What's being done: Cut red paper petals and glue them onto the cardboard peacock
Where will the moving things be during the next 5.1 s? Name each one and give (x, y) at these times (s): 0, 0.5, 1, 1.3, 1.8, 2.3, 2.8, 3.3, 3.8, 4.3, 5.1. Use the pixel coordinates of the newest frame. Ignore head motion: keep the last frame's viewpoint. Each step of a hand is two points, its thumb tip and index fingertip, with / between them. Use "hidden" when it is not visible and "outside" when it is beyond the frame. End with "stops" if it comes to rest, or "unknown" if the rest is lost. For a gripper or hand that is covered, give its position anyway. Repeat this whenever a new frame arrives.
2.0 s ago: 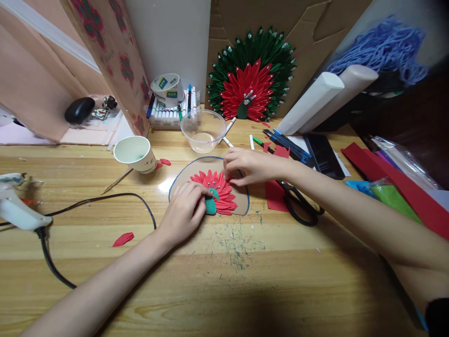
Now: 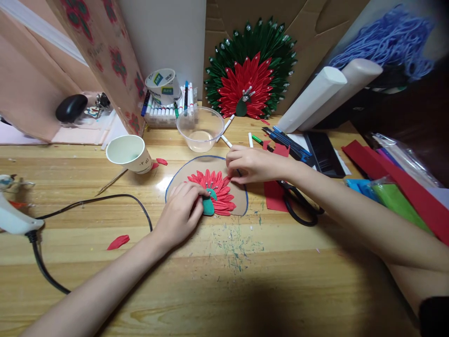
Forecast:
right hand: (233, 179)/(235, 180) (228, 177)/(231, 178) (227, 182)/(229, 182) (226, 181)/(228, 182) (230, 186)/(228, 189) (229, 187)/(228, 189) (238, 177)/(233, 178) (236, 178)/(230, 179) (231, 187)/(225, 188) (226, 181)/(227, 183) (224, 181)/(227, 184)

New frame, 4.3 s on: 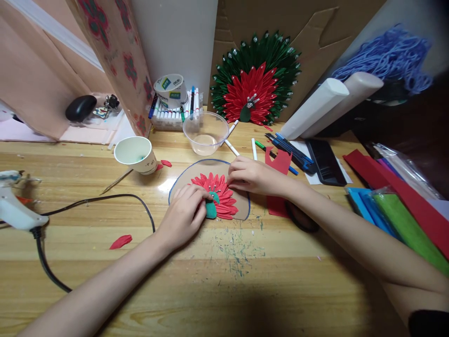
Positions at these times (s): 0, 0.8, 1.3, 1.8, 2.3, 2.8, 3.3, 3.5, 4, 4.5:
left hand: (204, 202)/(213, 201) (205, 202)/(213, 201) (204, 203)/(212, 201) (204, 202)/(212, 200) (204, 202)/(212, 200) (204, 203)/(213, 201) (204, 203)/(213, 201) (208, 206)/(217, 201) (219, 222)/(233, 197) (214, 213)/(223, 186)
right hand: (230, 185)/(230, 187) (227, 184)/(230, 188) (227, 185)/(231, 187) (231, 181)/(232, 183) (235, 187)/(230, 189) (233, 190)/(228, 193) (234, 190)/(229, 192) (243, 184)/(237, 185) (243, 193)/(235, 194) (289, 190)/(283, 188)

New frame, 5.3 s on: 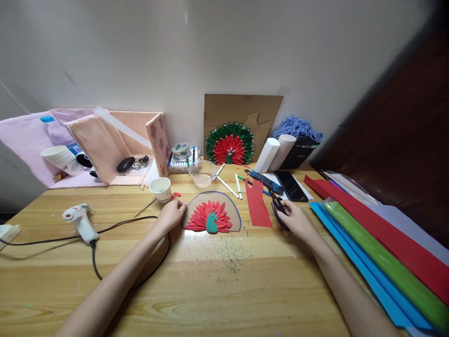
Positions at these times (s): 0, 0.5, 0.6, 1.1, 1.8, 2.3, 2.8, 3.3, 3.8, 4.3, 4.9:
cardboard peacock with red paper petals: (211, 213) (210, 208) (210, 201) (191, 169) (218, 199) (211, 204) stops
black-handled scissors: (276, 204) (252, 218) (254, 215) (264, 208) (274, 208) (304, 193) (306, 197) (309, 197) (323, 197) (330, 193) (288, 201)
red paper sheet with cut-out notches: (257, 203) (257, 203) (257, 203) (257, 203) (257, 203) (257, 203) (261, 200) (273, 198) (285, 198) (295, 200) (251, 177)
left hand: (187, 203)/(185, 211) (193, 199)/(191, 202) (192, 194)/(191, 195) (161, 174)/(164, 168) (193, 194)/(195, 196) (192, 199)/(187, 191) (264, 204)/(256, 195) (278, 198)/(277, 195) (275, 193)/(268, 189) (287, 216)/(283, 220) (263, 172)/(257, 182)
right hand: (272, 212)/(274, 210) (243, 220)/(250, 224) (247, 216)/(251, 220) (257, 209)/(255, 217) (291, 204)/(259, 211) (297, 190)/(286, 198) (290, 194)/(286, 199) (283, 196)/(286, 201) (290, 194)/(293, 195) (294, 195)/(298, 187) (301, 198)/(264, 213)

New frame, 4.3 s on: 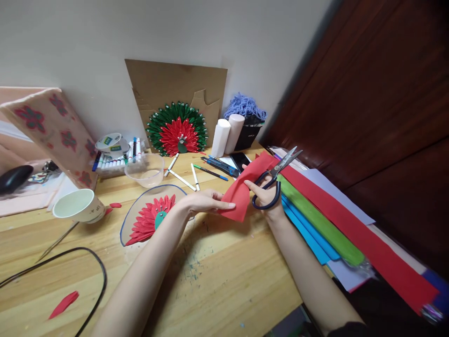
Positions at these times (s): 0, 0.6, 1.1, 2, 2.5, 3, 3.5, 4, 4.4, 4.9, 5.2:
black-handled scissors: (272, 177) (233, 199) (228, 205) (229, 203) (229, 203) (227, 204) (226, 204) (226, 204) (227, 205) stops
red paper sheet with cut-out notches: (246, 186) (201, 169) stops
left hand: (238, 207)/(236, 212) (211, 163)/(208, 175) (210, 165)/(203, 182) (211, 166)/(205, 186) (212, 167)/(206, 186) (207, 163)/(205, 172) (210, 165)/(208, 171) (213, 167)/(209, 175) (210, 166)/(208, 173) (207, 164)/(205, 170) (206, 163)/(201, 173)
right hand: (244, 181)/(247, 171) (249, 185)/(218, 208) (243, 198)/(219, 215) (250, 194)/(218, 214) (249, 198)/(222, 215) (237, 204)/(221, 217) (242, 204)/(219, 218) (242, 203)/(220, 218) (237, 206)/(221, 218) (234, 209)/(221, 220) (234, 210)/(221, 222)

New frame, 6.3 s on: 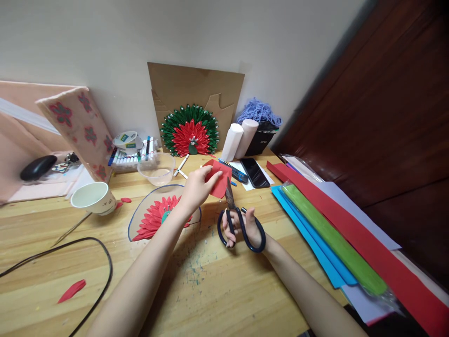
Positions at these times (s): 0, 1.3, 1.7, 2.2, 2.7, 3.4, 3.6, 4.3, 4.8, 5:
black-handled scissors: (234, 212) (227, 229) (229, 224) (235, 211) (235, 211) (233, 213) (233, 212) (233, 213) (233, 211) (234, 206)
red paper sheet with cut-out notches: (218, 177) (210, 199) (218, 198) (231, 185) (231, 186) (230, 187) (231, 186) (227, 185) (231, 188) (228, 184)
left hand: (223, 173)/(208, 182) (220, 186)/(216, 190) (206, 161)/(207, 164) (226, 178)/(222, 188) (224, 178)/(220, 189) (223, 183)/(218, 194) (222, 183)/(218, 195) (220, 181)/(216, 193) (219, 177)/(217, 188) (217, 176)/(214, 188)
right hand: (254, 207)/(221, 226) (243, 231)/(229, 248) (243, 225)/(228, 242) (247, 212)/(227, 225) (248, 211)/(228, 227) (251, 211)/(228, 228) (249, 212)/(228, 227) (244, 215)/(228, 229) (255, 211)/(228, 231) (258, 206)/(229, 228)

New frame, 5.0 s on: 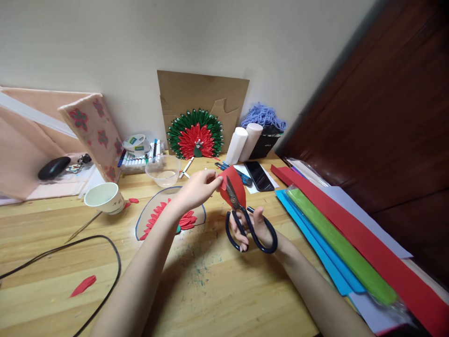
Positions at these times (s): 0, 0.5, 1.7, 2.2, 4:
black-handled scissors: (239, 209) (233, 199) (240, 205) (245, 203) hidden
red paper sheet with cut-out notches: (233, 186) (214, 181) (221, 190) (226, 189) hidden
left hand: (222, 179)/(220, 190) (216, 171)/(205, 184) (223, 175)/(218, 189) (224, 175)/(219, 190) (188, 168)/(213, 219)
right hand: (262, 208)/(233, 230) (252, 201)/(231, 221) (267, 215)/(238, 225) (262, 211)/(241, 221) unknown

